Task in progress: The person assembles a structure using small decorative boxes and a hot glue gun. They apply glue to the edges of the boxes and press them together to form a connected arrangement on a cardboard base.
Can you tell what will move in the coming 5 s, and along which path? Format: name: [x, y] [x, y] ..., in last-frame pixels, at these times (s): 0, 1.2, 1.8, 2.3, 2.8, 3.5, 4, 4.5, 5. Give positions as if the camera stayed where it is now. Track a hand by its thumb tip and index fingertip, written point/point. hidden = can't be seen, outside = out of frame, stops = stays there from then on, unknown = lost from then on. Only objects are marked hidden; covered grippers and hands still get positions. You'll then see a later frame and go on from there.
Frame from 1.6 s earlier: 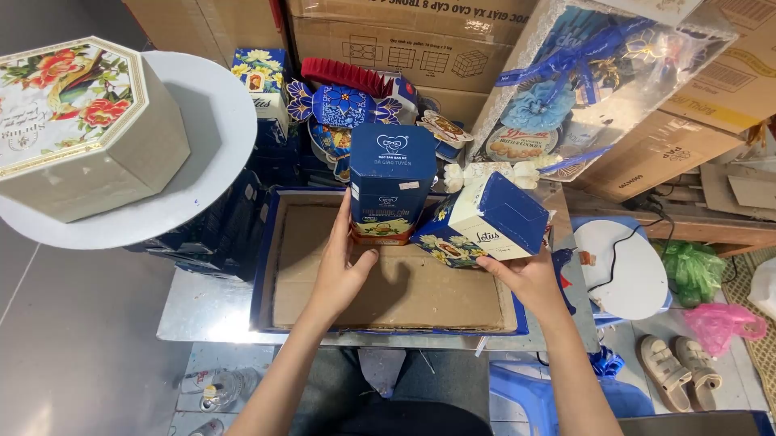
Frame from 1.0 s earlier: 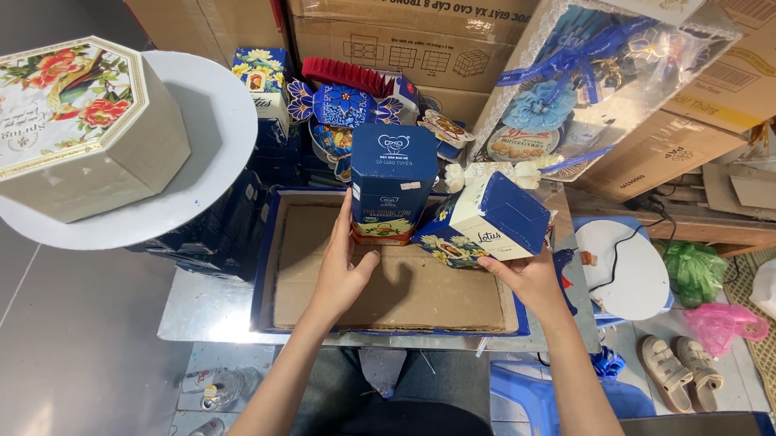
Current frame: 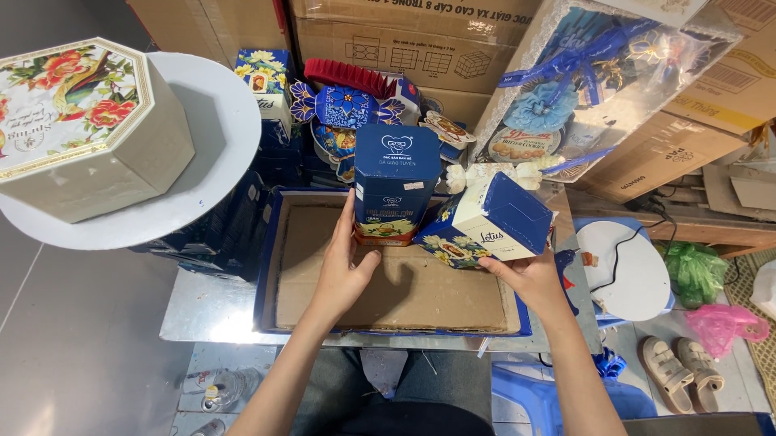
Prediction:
blue and cream Lotus box: [266, 91] [266, 91] [266, 91] [266, 91] [266, 91] [266, 88] [275, 83] [276, 90] [283, 112]
left hand: [376, 258]/[353, 188] [373, 259]/[344, 194] [353, 251]/[322, 188] [283, 234]/[273, 178] [312, 187]/[313, 147] [289, 120]/[255, 107] [302, 126]/[249, 83] [298, 135]/[304, 99] [316, 172]/[313, 120]
right hand: [483, 262]/[501, 221] [489, 271]/[518, 221] [501, 274]/[539, 211] [661, 264]/[661, 233] [678, 233]/[660, 204] [655, 270]/[625, 238] [645, 288]/[624, 260] [630, 296]/[596, 265] [623, 303]/[590, 270]

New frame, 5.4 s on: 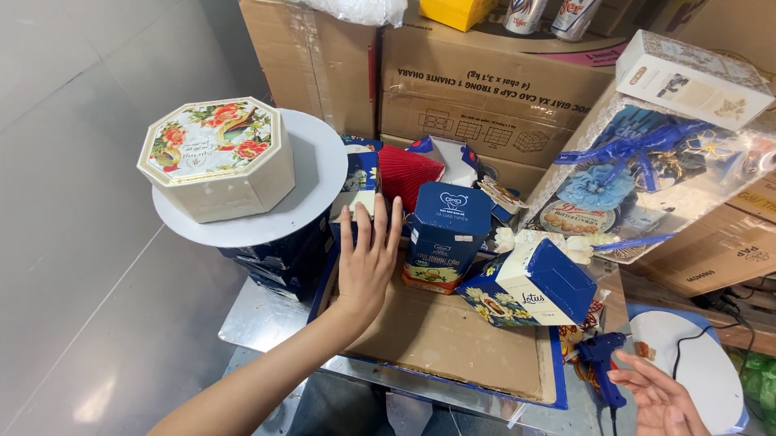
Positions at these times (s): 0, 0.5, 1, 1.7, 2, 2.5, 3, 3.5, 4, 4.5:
blue and cream Lotus box: [359, 191] [352, 230] [334, 324] [496, 313] [376, 306] [321, 297] [307, 315] [341, 309] [356, 338] [327, 303]
left hand: [379, 234]/[397, 199] [357, 282]/[383, 251] [347, 401]/[319, 411] [366, 384]/[344, 290] [374, 331]/[390, 300] [314, 331]/[305, 294] [305, 354]/[299, 307] [356, 379]/[321, 298] [346, 372]/[346, 306] [320, 322]/[318, 287]

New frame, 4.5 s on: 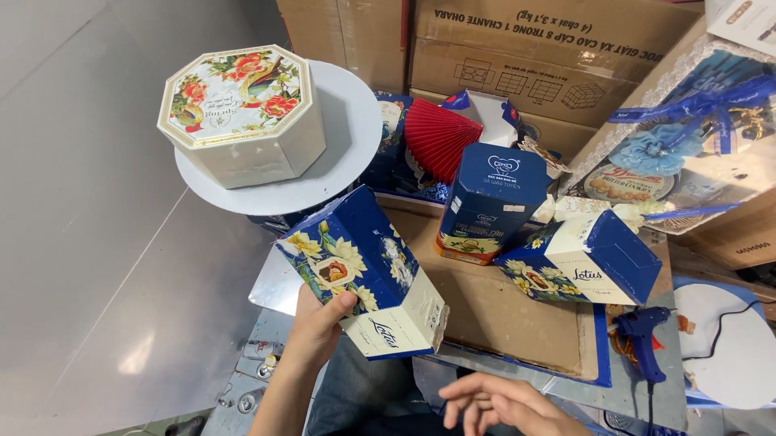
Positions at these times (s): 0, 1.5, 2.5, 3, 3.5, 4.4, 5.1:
blue and cream Lotus box: [361, 275] [384, 227] [382, 225] [381, 226] [391, 225] [393, 224] [405, 248]
left hand: [354, 295]/[348, 256] [402, 259]/[390, 234] [404, 249]/[378, 225] [405, 255]/[379, 232] [412, 250]/[365, 219] [417, 257]/[372, 217] [416, 283]/[393, 223]
right hand: [484, 390]/[441, 393] outside/[773, 418] outside/[752, 407] outside/[753, 406] outside/[753, 405] outside/[743, 401] outside/[745, 401]

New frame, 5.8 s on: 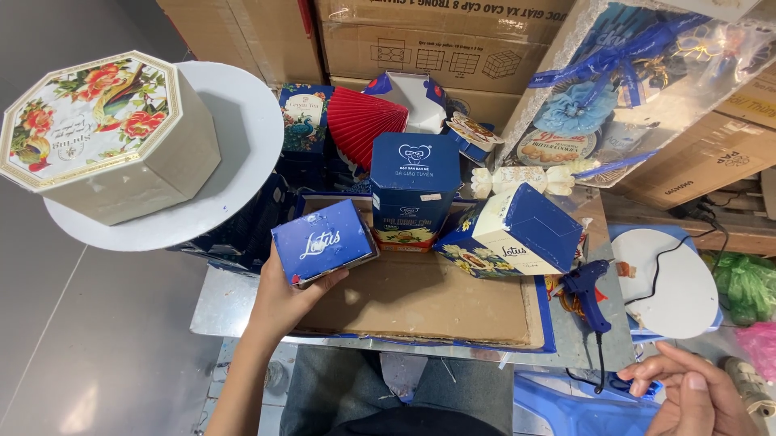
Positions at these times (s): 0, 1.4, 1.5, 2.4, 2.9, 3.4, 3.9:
blue and cream Lotus box: [325, 243] [317, 234] [315, 233] [310, 227] stops
left hand: [342, 275]/[310, 235] [336, 267]/[311, 230] [336, 266]/[313, 232] [326, 261]/[318, 233] stops
right hand: [691, 376]/[669, 342] [689, 377]/[668, 341] [693, 373]/[673, 338] [675, 345]/[657, 326] [636, 313]/[617, 301] [589, 311]/[595, 299] [573, 312]/[604, 299]

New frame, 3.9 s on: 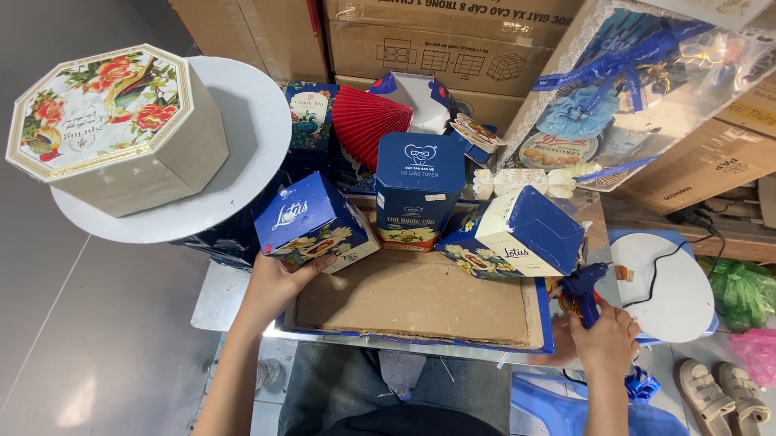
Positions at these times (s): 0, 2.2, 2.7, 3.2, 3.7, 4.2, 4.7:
blue and cream Lotus box: [314, 225] [341, 259] [343, 251] [336, 255] [332, 250] [327, 248] [324, 251]
blue hot glue gun: [584, 289] outside [568, 367] [564, 384] [559, 383] [555, 376] [556, 372]
left hand: [334, 259]/[325, 231] [296, 289]/[334, 251] [295, 286]/[319, 239] [287, 290]/[314, 239] [285, 287]/[314, 239] [280, 287]/[310, 237] [277, 292]/[305, 240]
right hand: [573, 314]/[604, 301] outside/[719, 324] [556, 394]/[507, 372] [543, 406]/[503, 368] [585, 365]/[499, 384] [584, 366]/[505, 352] [578, 351]/[562, 349]

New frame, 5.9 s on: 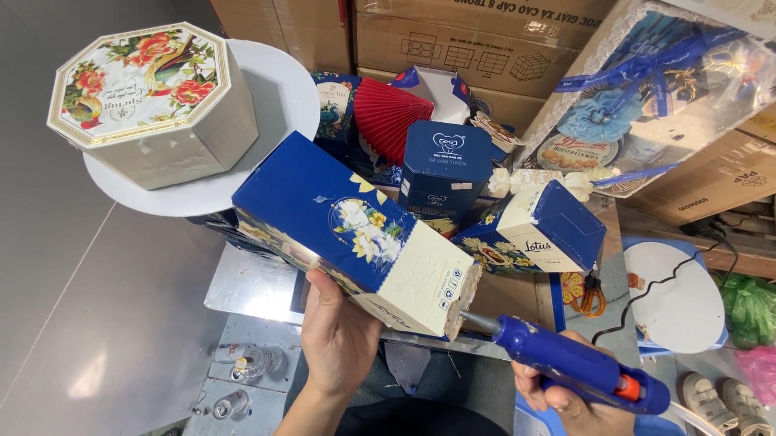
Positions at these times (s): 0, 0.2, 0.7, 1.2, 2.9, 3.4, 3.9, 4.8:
blue hot glue gun: [570, 365] [570, 365] [571, 363] [571, 364] [552, 369] [562, 372] [543, 382] [563, 368]
right hand: [567, 380]/[540, 360] [570, 378]/[555, 366] [563, 391]/[552, 364] [550, 394]/[536, 369] [560, 345]/[508, 366] [555, 354]/[518, 354] [556, 354]/[518, 357] [581, 354]/[528, 370]

